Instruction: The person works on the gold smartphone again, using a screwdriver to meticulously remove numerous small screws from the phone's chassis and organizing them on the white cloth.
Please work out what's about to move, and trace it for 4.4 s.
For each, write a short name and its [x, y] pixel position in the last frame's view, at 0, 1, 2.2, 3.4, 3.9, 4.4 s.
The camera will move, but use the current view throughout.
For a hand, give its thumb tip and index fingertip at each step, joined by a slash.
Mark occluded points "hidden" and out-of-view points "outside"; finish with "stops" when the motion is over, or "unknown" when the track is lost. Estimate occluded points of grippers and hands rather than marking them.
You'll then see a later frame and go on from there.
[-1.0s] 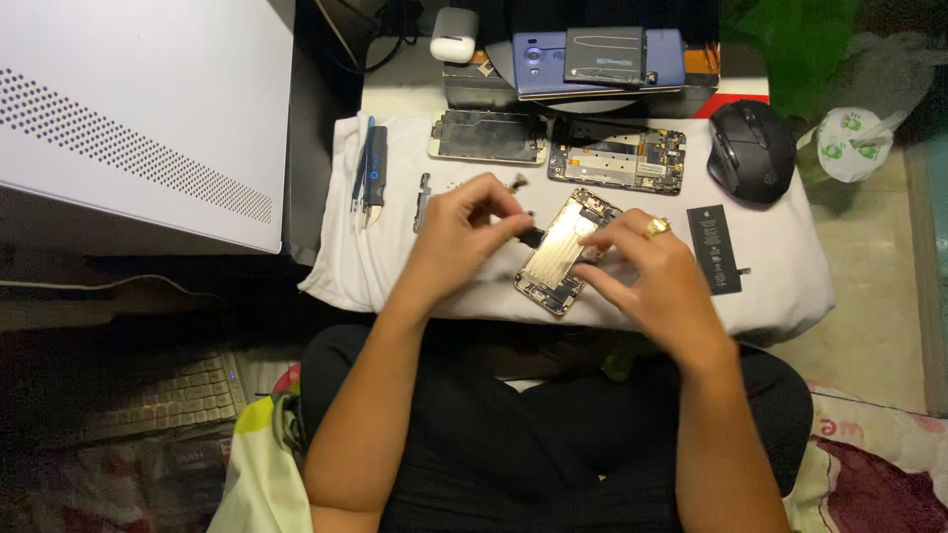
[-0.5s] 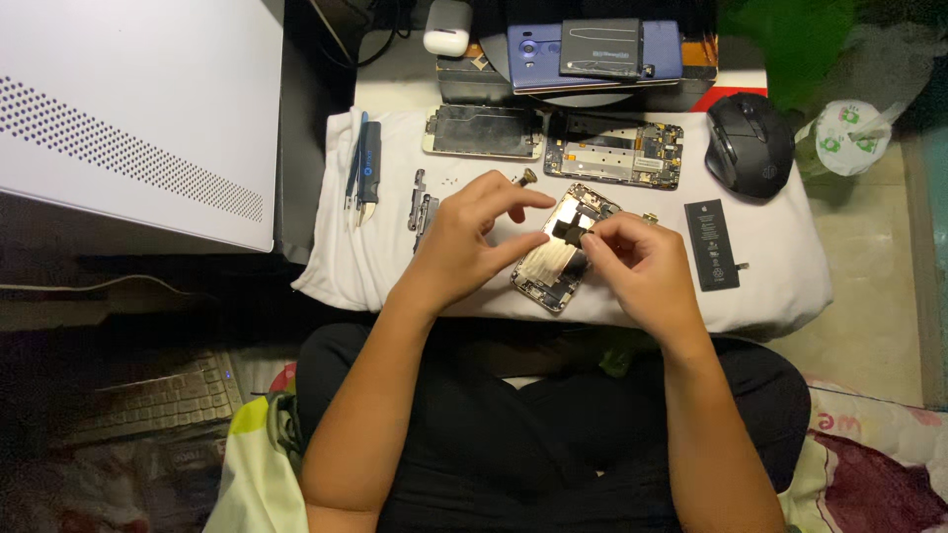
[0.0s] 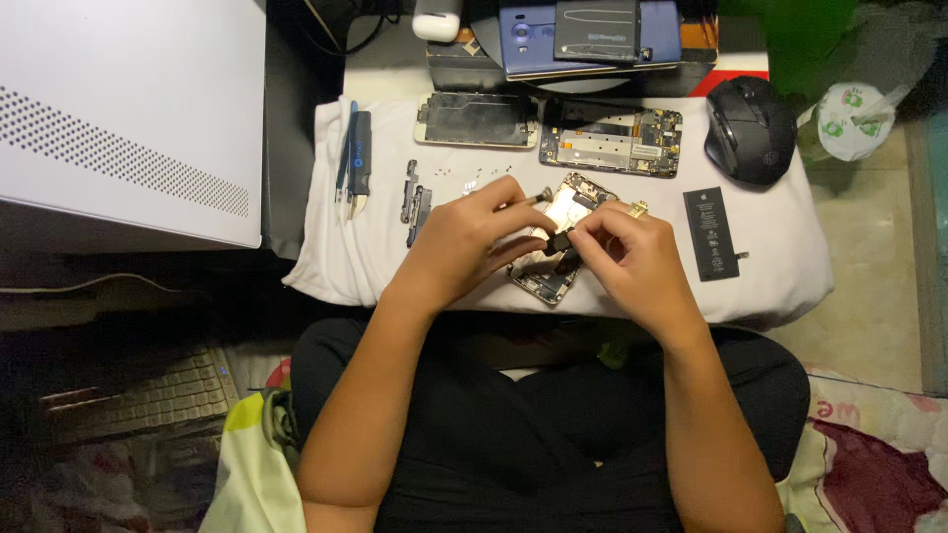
black flex cable phone component: [558, 241] [541, 253] [563, 258] [550, 258] [551, 253] [558, 255]
left hand: [542, 245]/[545, 228] [525, 255]/[516, 250] [541, 254]/[537, 250] [533, 284]/[526, 277] [532, 284]/[530, 274] [542, 285]/[539, 273]
right hand: [573, 228]/[576, 244] [577, 273]/[580, 268] [573, 263]/[583, 280] [580, 282]/[579, 267] stops

